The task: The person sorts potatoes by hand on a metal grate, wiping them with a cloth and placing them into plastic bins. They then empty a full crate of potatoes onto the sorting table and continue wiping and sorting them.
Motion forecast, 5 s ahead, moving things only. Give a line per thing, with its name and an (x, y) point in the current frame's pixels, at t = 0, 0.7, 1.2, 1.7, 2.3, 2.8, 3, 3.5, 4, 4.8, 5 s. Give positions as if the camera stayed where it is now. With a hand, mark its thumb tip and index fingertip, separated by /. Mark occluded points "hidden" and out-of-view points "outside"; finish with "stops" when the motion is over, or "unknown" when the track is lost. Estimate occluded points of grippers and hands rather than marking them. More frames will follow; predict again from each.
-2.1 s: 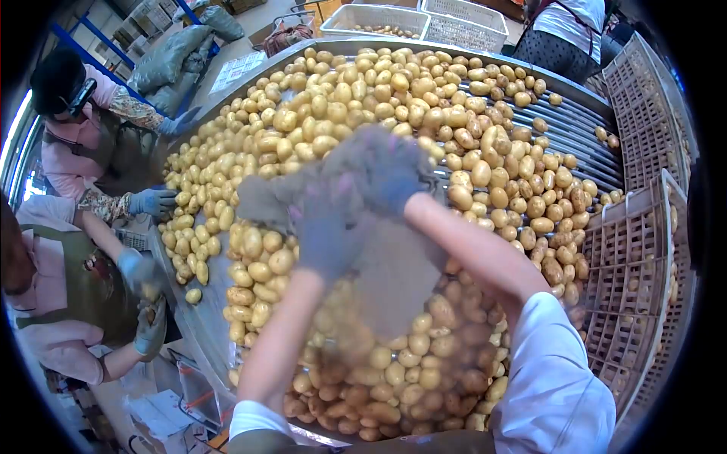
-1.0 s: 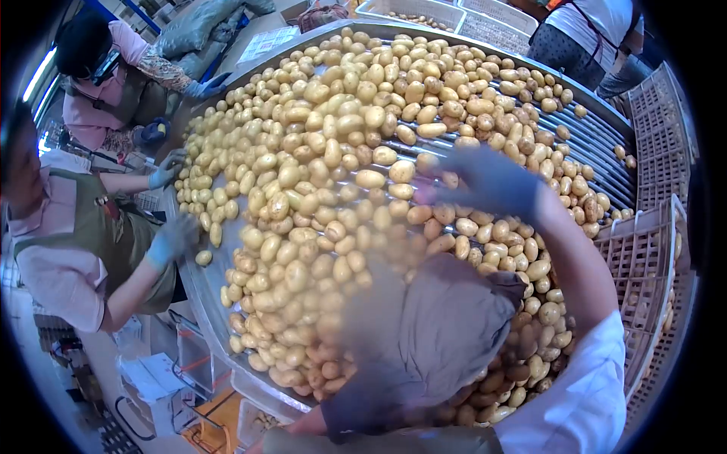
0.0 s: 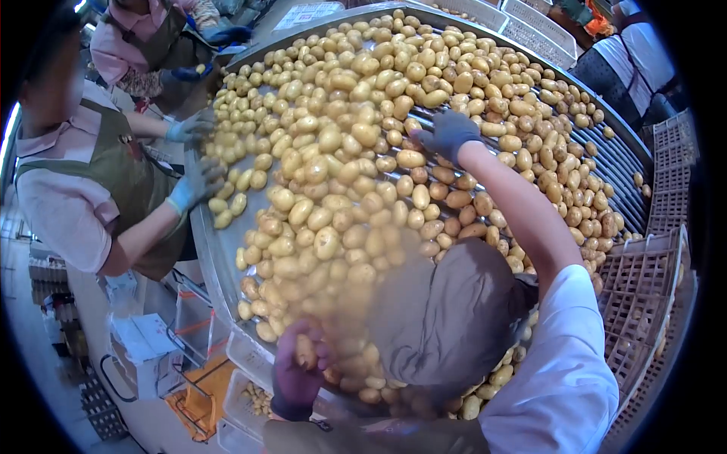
brownish potato: (306, 351) (289, 383) (277, 373) (272, 408) hidden hidden hidden hidden hidden hidden hidden
blemished oval potato: hidden hidden hidden hidden (336, 435) (318, 447) (321, 447) outside outside (318, 445) (321, 443)
pair of small round potatoes: hidden hidden hidden hidden (318, 424) (313, 429) (314, 429) (325, 442) (301, 442) (266, 439) (266, 437)
left hand: (293, 332)/(307, 323) (272, 369)/(285, 359) (249, 371)/(270, 350) (264, 410)/(265, 393) (259, 432)/(262, 419) (282, 437)/(292, 415) (285, 443)/(283, 421) (340, 447)/(324, 428) (311, 443)/(299, 423) (243, 435)/(250, 418) (254, 433)/(260, 422)
right hand: (411, 136)/(435, 126) (416, 153)/(403, 144) (381, 143)/(380, 132) (406, 160)/(409, 153) (323, 401)/(293, 413) (318, 416)/(288, 412) (321, 417)/(290, 412) (318, 445)/(311, 440) (309, 437)/(309, 438) (315, 423)/(293, 425) (314, 423)/(295, 421)

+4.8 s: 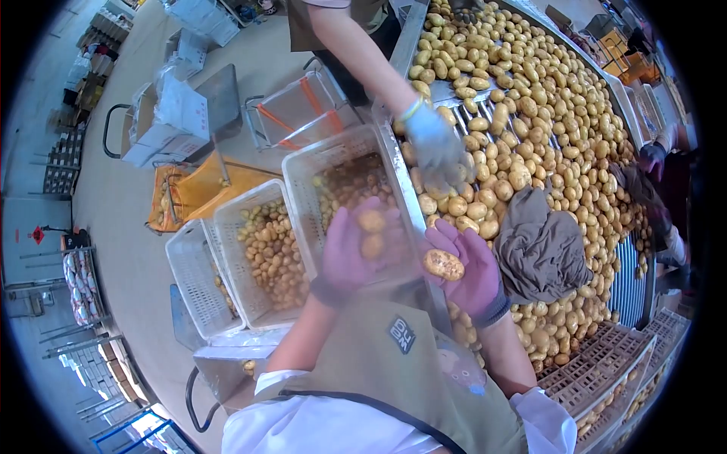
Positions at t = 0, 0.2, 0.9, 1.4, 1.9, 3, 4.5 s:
grey wiping cloth: (541, 250) (541, 250) (541, 250) (541, 250) (541, 250) (557, 264) (534, 334)
blemished oval potato: (443, 264) (443, 265) (438, 271) (445, 273) (462, 263) hidden hidden
pair of small round potatoes: (371, 233) (353, 235) (340, 218) (295, 169) hidden hidden hidden
left hand: (348, 212)/(376, 199) (348, 222)/(362, 216) (308, 205)/(341, 186) (271, 164)/(296, 148) (359, 186)/(382, 193) (342, 242)/(334, 225) (553, 209)/(566, 196)
right hand: (476, 233)/(441, 226) (470, 234)/(437, 227) (462, 241)/(433, 235) (469, 245)/(441, 239) (493, 238)/(464, 223) (588, 305)/(598, 289) (542, 365)/(540, 365)

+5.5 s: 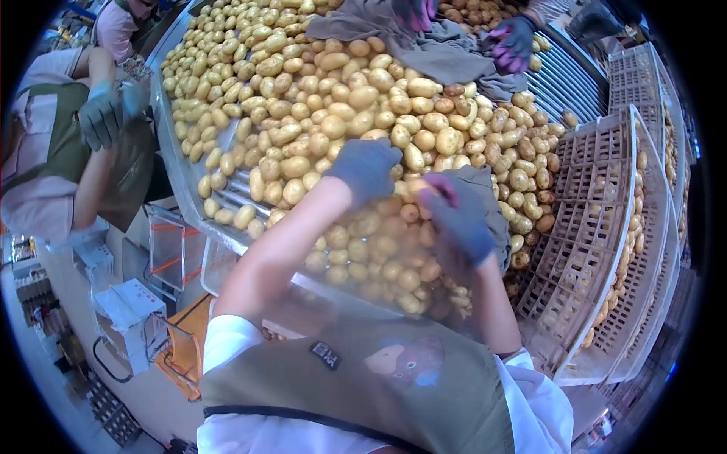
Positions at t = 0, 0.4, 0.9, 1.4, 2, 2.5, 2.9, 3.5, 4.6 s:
grey wiping cloth: (475, 210) (475, 210) (475, 210) (475, 210) (475, 210) (475, 210) (475, 210) (475, 210) (461, 235)
pair of spotted potatoes: hidden (303, 231) (307, 270) (298, 296) hidden hidden hidden hidden hidden
pair of oblong potatoes: hidden hidden (368, 247) (327, 297) hidden hidden hidden hidden hidden
handful of small potatoes: hidden hidden hidden hidden hidden hidden (321, 292) (266, 343) hidden
left hand: (391, 174)/(393, 163) (286, 212)/(317, 201) (289, 257)/(320, 237) (290, 282)/(308, 279) (250, 310)/(272, 299) (295, 309)/(294, 291) (297, 310)/(296, 284) (256, 337)/(269, 314) (434, 263)/(426, 230)
right hand: (426, 197)/(418, 181) (367, 239)/(364, 229) (381, 229)/(353, 216) (400, 244)/(376, 218) (355, 260)/(359, 249) (350, 269)/(356, 247) (323, 288)/(327, 261) (284, 344)/(245, 330) (489, 253)/(491, 239)

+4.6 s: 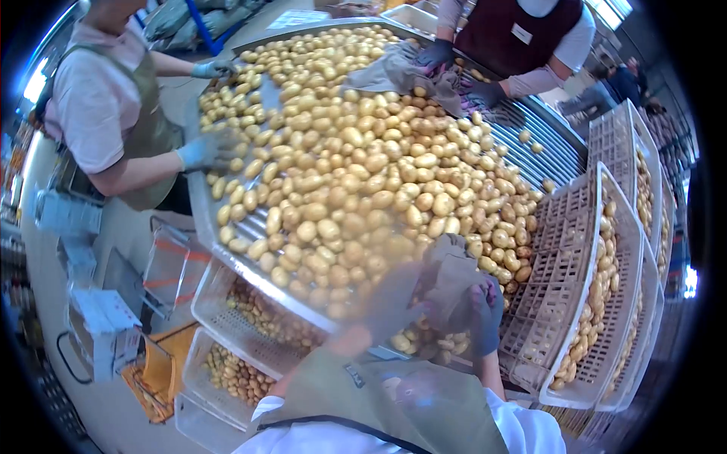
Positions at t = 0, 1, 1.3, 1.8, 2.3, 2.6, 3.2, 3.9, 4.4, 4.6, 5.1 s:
grey wiping cloth: (449, 284) (372, 182) (346, 168) (338, 164) (337, 168) (342, 198) (342, 209) (345, 218) (364, 279) (360, 239) (361, 271)
left hand: (427, 300)/(421, 272) (313, 179)/(282, 151) (342, 159)/(331, 136) (331, 163)/(322, 140) (321, 170)/(313, 148) (320, 221)/(308, 197) (330, 239)/(338, 215) (339, 228)/(342, 200) (366, 327)/(375, 303) (353, 251)/(364, 224) (351, 282)/(356, 265)
right hand: (474, 289)/(475, 280) (461, 129)/(471, 107) (351, 148)/(354, 125) (345, 145)/(347, 126) (358, 150)/(357, 130) (392, 200)/(382, 169) (370, 231)/(362, 205) (370, 218)/(368, 198) (408, 343)/(409, 327) (387, 265)/(387, 245) (397, 292)/(403, 268)

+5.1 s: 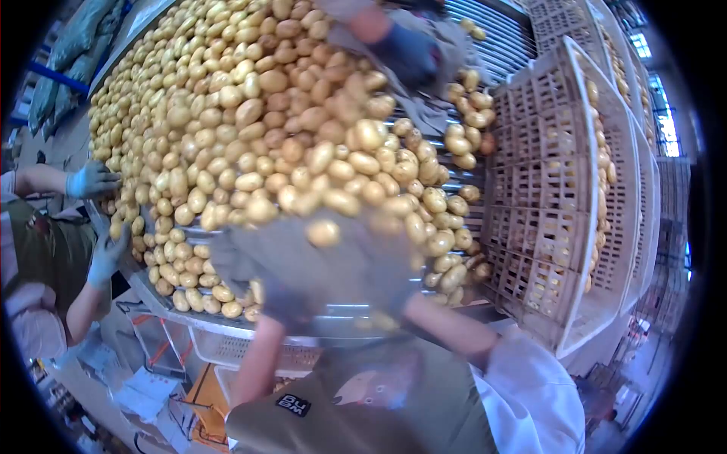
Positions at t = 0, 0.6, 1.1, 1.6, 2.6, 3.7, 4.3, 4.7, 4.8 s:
grey wiping cloth: (312, 259) (390, 261) (438, 252) (388, 203) (414, 352) (369, 284) (348, 328) (356, 318) (364, 294)
dark rotten potato: hidden hidden hidden (477, 229) (446, 238) (346, 356) (303, 453) hidden hidden
left hand: (305, 281)/(302, 259) (403, 291)/(412, 263) (462, 311)/(476, 282) (338, 221)/(349, 190) outside/(157, 353) (333, 353)/(350, 340) outside (301, 420)/(298, 414) (278, 425)/(280, 414)
right hand: (359, 273)/(353, 243) (421, 278)/(426, 252) (461, 327)/(468, 307) (354, 236)/(357, 204) (451, 248)/(450, 220) (394, 323)/(375, 299) (352, 356)/(362, 354) (365, 348)/(365, 342) (397, 322)/(397, 290)

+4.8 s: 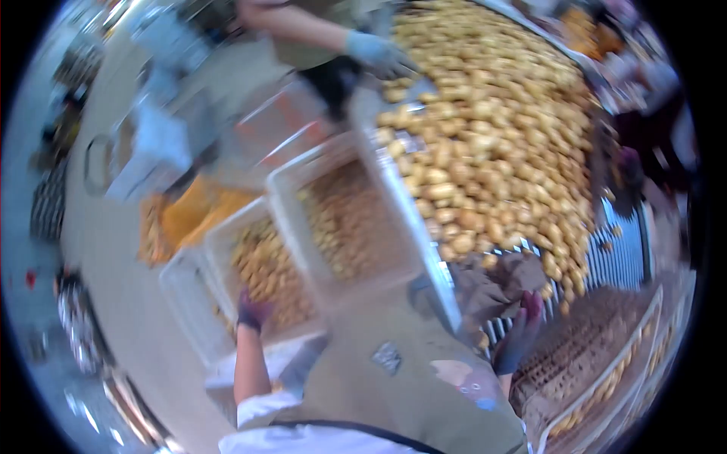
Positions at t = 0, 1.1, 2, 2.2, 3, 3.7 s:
grey wiping cloth: (495, 286) (586, 252) (533, 251) stops
white plastic potato crate: (591, 363) (591, 363) (591, 363) (590, 380) (605, 334) (630, 307)
left hand: (243, 288)/(252, 284) (474, 171)/(469, 141) (575, 445)/(580, 435) outside (558, 438)/(561, 430) (605, 389)/(611, 380)
right hand: (520, 310)/(530, 297) (589, 244)/(600, 247) outside outside outside unknown

